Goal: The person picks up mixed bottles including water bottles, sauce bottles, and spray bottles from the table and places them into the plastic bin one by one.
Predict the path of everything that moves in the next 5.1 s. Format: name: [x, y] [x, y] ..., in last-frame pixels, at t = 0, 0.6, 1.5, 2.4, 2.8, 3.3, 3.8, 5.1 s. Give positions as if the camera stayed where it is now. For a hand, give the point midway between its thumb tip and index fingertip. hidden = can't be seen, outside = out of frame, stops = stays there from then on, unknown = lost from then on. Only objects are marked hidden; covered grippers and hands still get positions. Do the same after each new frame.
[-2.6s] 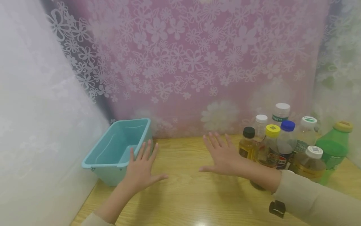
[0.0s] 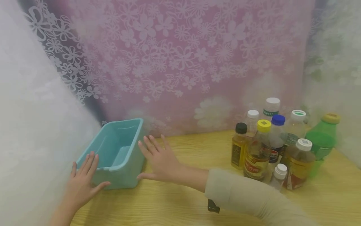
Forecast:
teal plastic bin: [113, 153] [113, 153] [113, 153] [120, 152] [126, 152] [132, 150] [136, 150] [152, 150]
left hand: [109, 169] [97, 170] [93, 168] [98, 171] [106, 171] [108, 170] [112, 168] [129, 167]
right hand: [143, 159] [131, 166] [128, 169] [133, 168] [138, 166] [143, 164] [151, 162] [171, 163]

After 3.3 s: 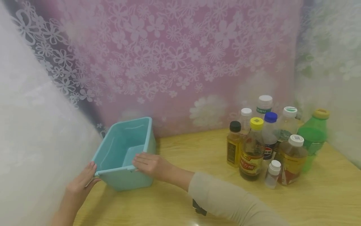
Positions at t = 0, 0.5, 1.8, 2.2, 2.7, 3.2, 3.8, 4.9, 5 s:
teal plastic bin: [126, 153] [131, 152] [147, 151] [150, 152] [157, 151] [163, 150] [173, 150] [186, 156] [187, 157]
left hand: [103, 173] [107, 171] [124, 170] [129, 169] [136, 168] [143, 168] [152, 169] [168, 179] [168, 180]
right hand: [138, 166] [146, 164] [166, 164] [172, 164] [179, 164] [187, 165] [197, 166] [217, 176] [218, 178]

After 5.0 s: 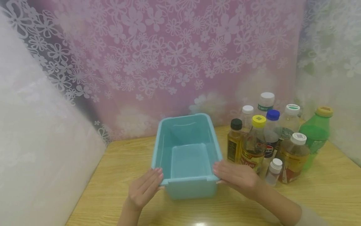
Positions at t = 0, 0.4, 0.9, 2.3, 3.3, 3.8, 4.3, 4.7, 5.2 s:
teal plastic bin: [188, 156] [193, 157] [197, 157] stops
left hand: [169, 180] [173, 181] [178, 182] stops
right hand: [219, 177] [223, 180] [230, 180] [236, 178] [270, 162] [275, 160] [275, 161] [275, 163] [272, 166]

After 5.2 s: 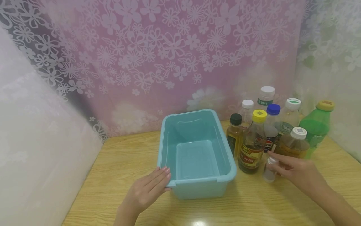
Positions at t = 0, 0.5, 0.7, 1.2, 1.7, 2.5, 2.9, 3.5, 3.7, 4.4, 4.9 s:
small clear bottle with white cap: [271, 169] [270, 169] [270, 169] [272, 166] [269, 162] [253, 144] [240, 136] [220, 131] [213, 130] [191, 128] [179, 124]
right hand: [272, 162] [272, 163] [272, 162] [275, 160] [271, 156] [261, 137] [246, 127] [220, 122] [212, 121] [187, 119] [176, 117]

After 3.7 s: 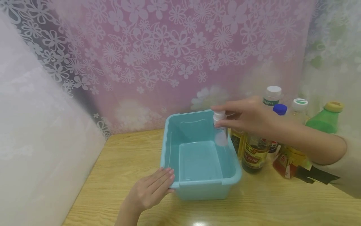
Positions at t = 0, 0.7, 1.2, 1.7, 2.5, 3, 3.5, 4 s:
small clear bottle with white cap: [220, 128] [198, 126] [185, 122] [179, 123] [176, 118] [173, 119] [175, 127] [178, 132]
right hand: [219, 120] [193, 117] [181, 115] [176, 116] [174, 111] [171, 113] [174, 120] [176, 124]

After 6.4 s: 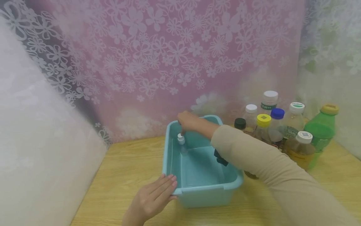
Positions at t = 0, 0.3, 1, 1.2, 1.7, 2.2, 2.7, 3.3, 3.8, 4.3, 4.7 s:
right hand: [185, 131] [183, 128] [181, 124] [184, 127] [190, 126] [199, 125] [217, 119] [241, 111] [251, 114] [257, 119] [259, 121]

